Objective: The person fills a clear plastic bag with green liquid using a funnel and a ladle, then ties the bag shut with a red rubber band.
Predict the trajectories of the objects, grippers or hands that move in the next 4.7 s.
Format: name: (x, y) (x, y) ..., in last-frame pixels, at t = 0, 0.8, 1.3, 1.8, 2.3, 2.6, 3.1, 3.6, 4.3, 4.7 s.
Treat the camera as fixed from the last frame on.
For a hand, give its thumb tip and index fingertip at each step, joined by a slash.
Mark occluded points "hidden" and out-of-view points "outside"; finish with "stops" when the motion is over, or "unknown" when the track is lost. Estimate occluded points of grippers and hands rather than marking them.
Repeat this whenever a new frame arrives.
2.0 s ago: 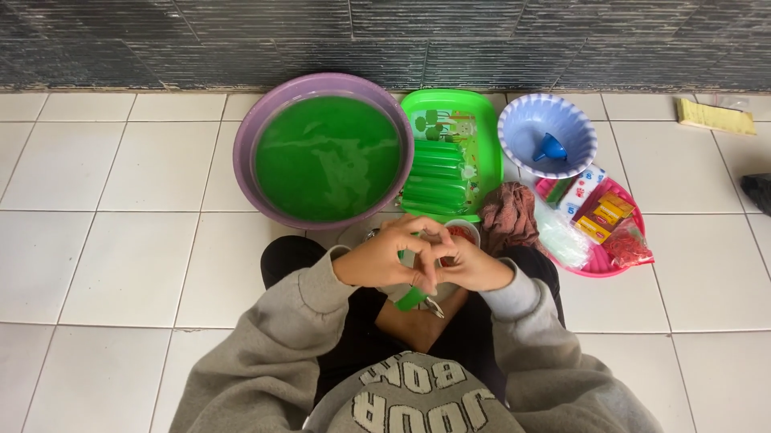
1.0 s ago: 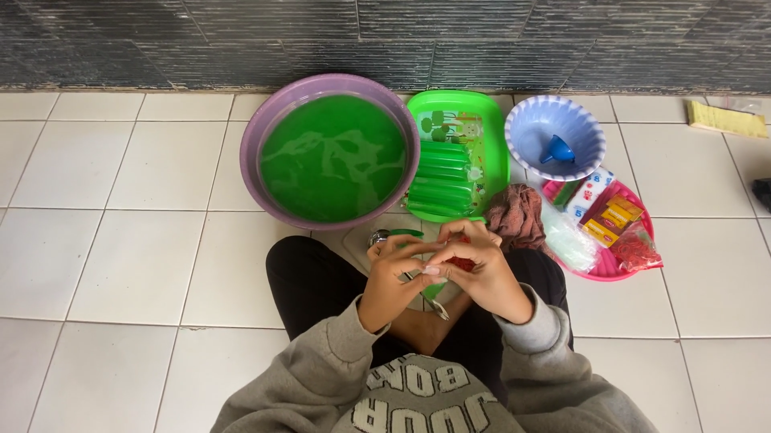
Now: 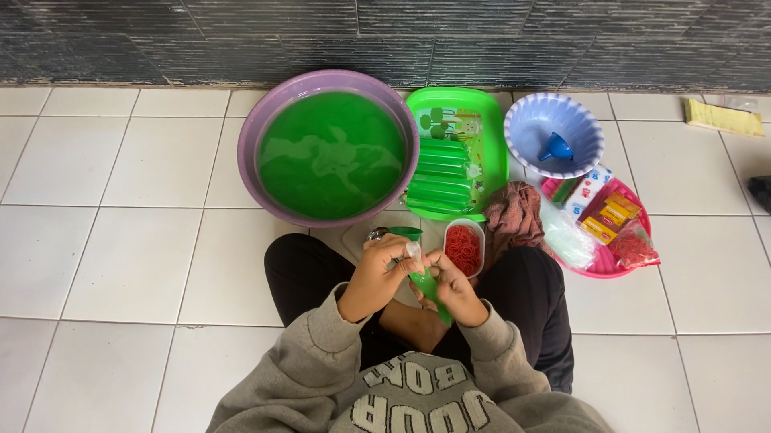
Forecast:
clear plastic bag of green liquid: (428, 286) (430, 277) (429, 268) (430, 268) (431, 279) (424, 270) (430, 254) (436, 244) (427, 267) (414, 276)
left hand: (425, 257)/(417, 273) (425, 248)/(422, 264) (429, 239)/(424, 255) (428, 234)/(426, 249) (426, 232)/(424, 251) (428, 232)/(424, 252) (437, 228)/(438, 241) (441, 222)/(441, 235) (429, 237)/(433, 250) (404, 231)/(411, 243)
right hand: (441, 283)/(420, 266) (438, 253)/(414, 251) (439, 243)/(416, 242) (446, 240)/(416, 240) (439, 245)/(411, 248) (432, 256)/(413, 269) (452, 245)/(464, 248) (470, 247)/(470, 246) (439, 239)/(441, 235) (455, 228)/(451, 236)

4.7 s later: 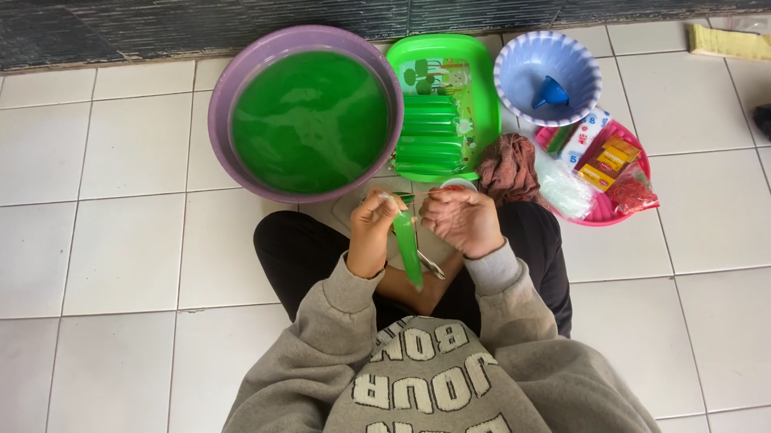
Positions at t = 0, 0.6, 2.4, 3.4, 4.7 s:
clear plastic bag of green liquid: (407, 244) (431, 186) (421, 255) (403, 208) (412, 213)
red rubber band: (416, 216) hidden (451, 191) (407, 202) hidden
left hand: (393, 198)/(402, 210) (439, 168)/(438, 177) (430, 172)/(429, 195) (405, 182)/(410, 189) (433, 210)/(419, 210)
right hand: (446, 190)/(443, 199) (493, 233)/(486, 252) (478, 202)/(457, 224) (420, 229)/(415, 230) (424, 222)/(430, 226)

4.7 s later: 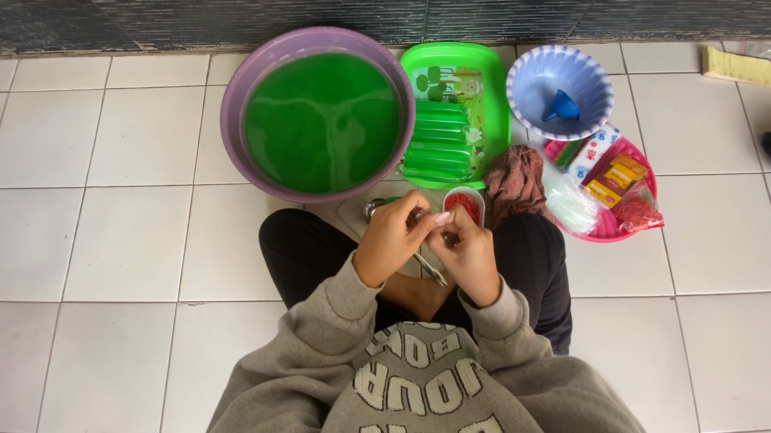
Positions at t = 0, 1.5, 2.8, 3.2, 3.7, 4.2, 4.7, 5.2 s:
clear plastic bag of green liquid: (422, 219) (444, 224) (434, 243) (433, 251) (439, 228) (431, 237) (417, 218) (410, 233)
red rubber band: hidden (445, 219) (437, 226) (440, 232) (441, 234) (428, 230) (416, 226) hidden
left hand: (443, 217)/(430, 217) (431, 234)/(436, 228) (431, 231)/(440, 221) (437, 231)/(442, 234) (434, 236)/(440, 237) (443, 231)/(438, 226) (414, 218)/(417, 219) (409, 223)/(403, 229)
right hand: (432, 228)/(438, 233) (460, 201)/(475, 192) (447, 231)/(452, 206) (446, 233)/(458, 219) (451, 228)/(456, 233) (437, 231)/(454, 241) (426, 229)/(423, 226) (421, 226)/(413, 230)

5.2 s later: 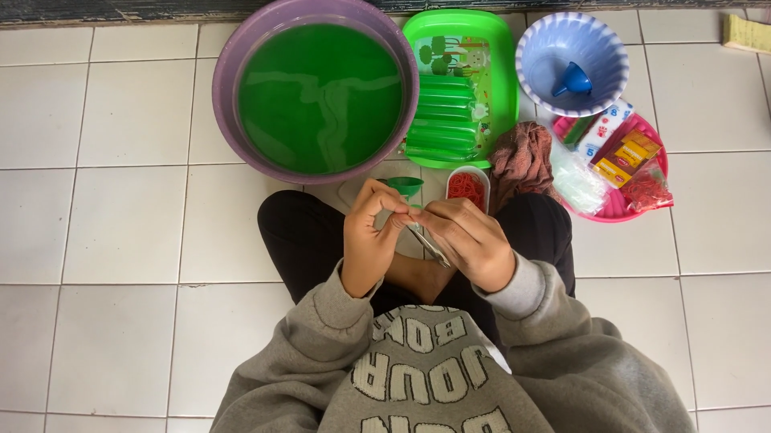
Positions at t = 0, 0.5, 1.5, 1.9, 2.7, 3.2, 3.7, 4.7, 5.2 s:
clear plastic bag of green liquid: (412, 218) (412, 215) (422, 254) (421, 249) (412, 231) (409, 225) (411, 234) (411, 237) (405, 239)
right hand: (423, 212)/(415, 215) (424, 209)/(419, 213) (416, 217)/(416, 216) (414, 224)/(414, 222) (412, 218)/(411, 210) (411, 211)/(404, 217) (418, 233)/(420, 234) (407, 217)/(405, 220) (414, 205)/(406, 217)

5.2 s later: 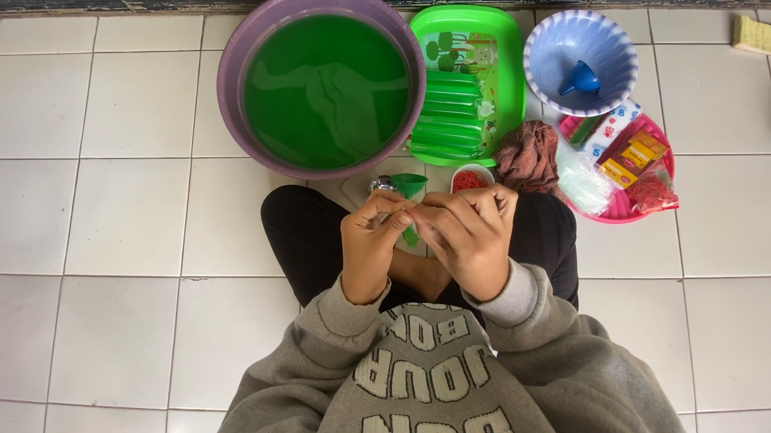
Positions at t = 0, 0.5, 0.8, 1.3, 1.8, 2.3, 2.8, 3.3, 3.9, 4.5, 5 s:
clear plastic bag of green liquid: (411, 235) (412, 238) (413, 247) (426, 246) (432, 247) (425, 248) (427, 246) (417, 204) (413, 211) (406, 231) (411, 246)
left hand: (413, 209)/(412, 214) (401, 206)/(406, 219) (408, 213)/(413, 226) (428, 221)/(428, 236) (446, 233)/(439, 240) (430, 217)/(431, 230) (426, 216)/(428, 230) (424, 204)/(426, 217) (422, 229)/(414, 168) (428, 221)/(426, 191) (416, 202)/(411, 192)
right hand: (420, 200)/(412, 212) (412, 222)/(413, 222) (423, 253)/(420, 246) (435, 243)/(456, 247) (441, 239)/(454, 243) (437, 236)/(445, 238) (429, 226)/(442, 227) (467, 210)/(431, 188) (418, 229)/(411, 214) (430, 221)/(424, 216) (432, 211)/(431, 200)

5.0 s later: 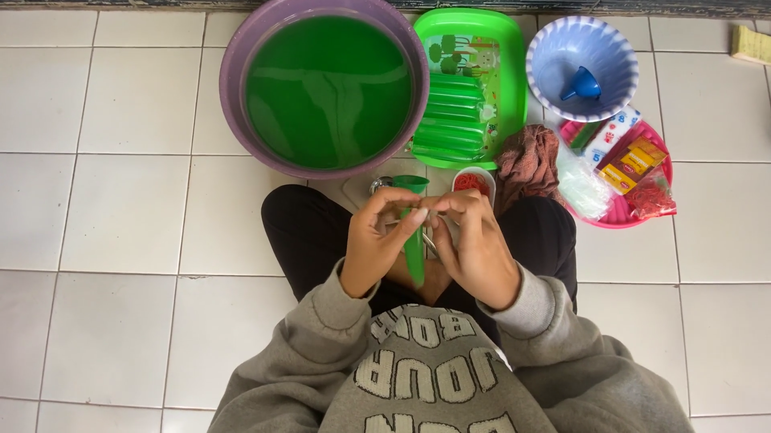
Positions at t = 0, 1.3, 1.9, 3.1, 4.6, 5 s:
clear plastic bag of green liquid: (414, 250) (409, 238) (420, 233) (419, 238) (465, 161) (461, 115)
left hand: (420, 206)/(415, 196) (427, 225)/(413, 204) (435, 228)/(415, 209) (436, 230)/(404, 198) (430, 150)/(429, 147) (436, 123)/(439, 102)
right hand: (436, 216)/(435, 205) (455, 230)/(439, 213) (448, 216)/(444, 229) (444, 217)/(435, 213) (493, 169)/(497, 160) (475, 119)/(490, 106)

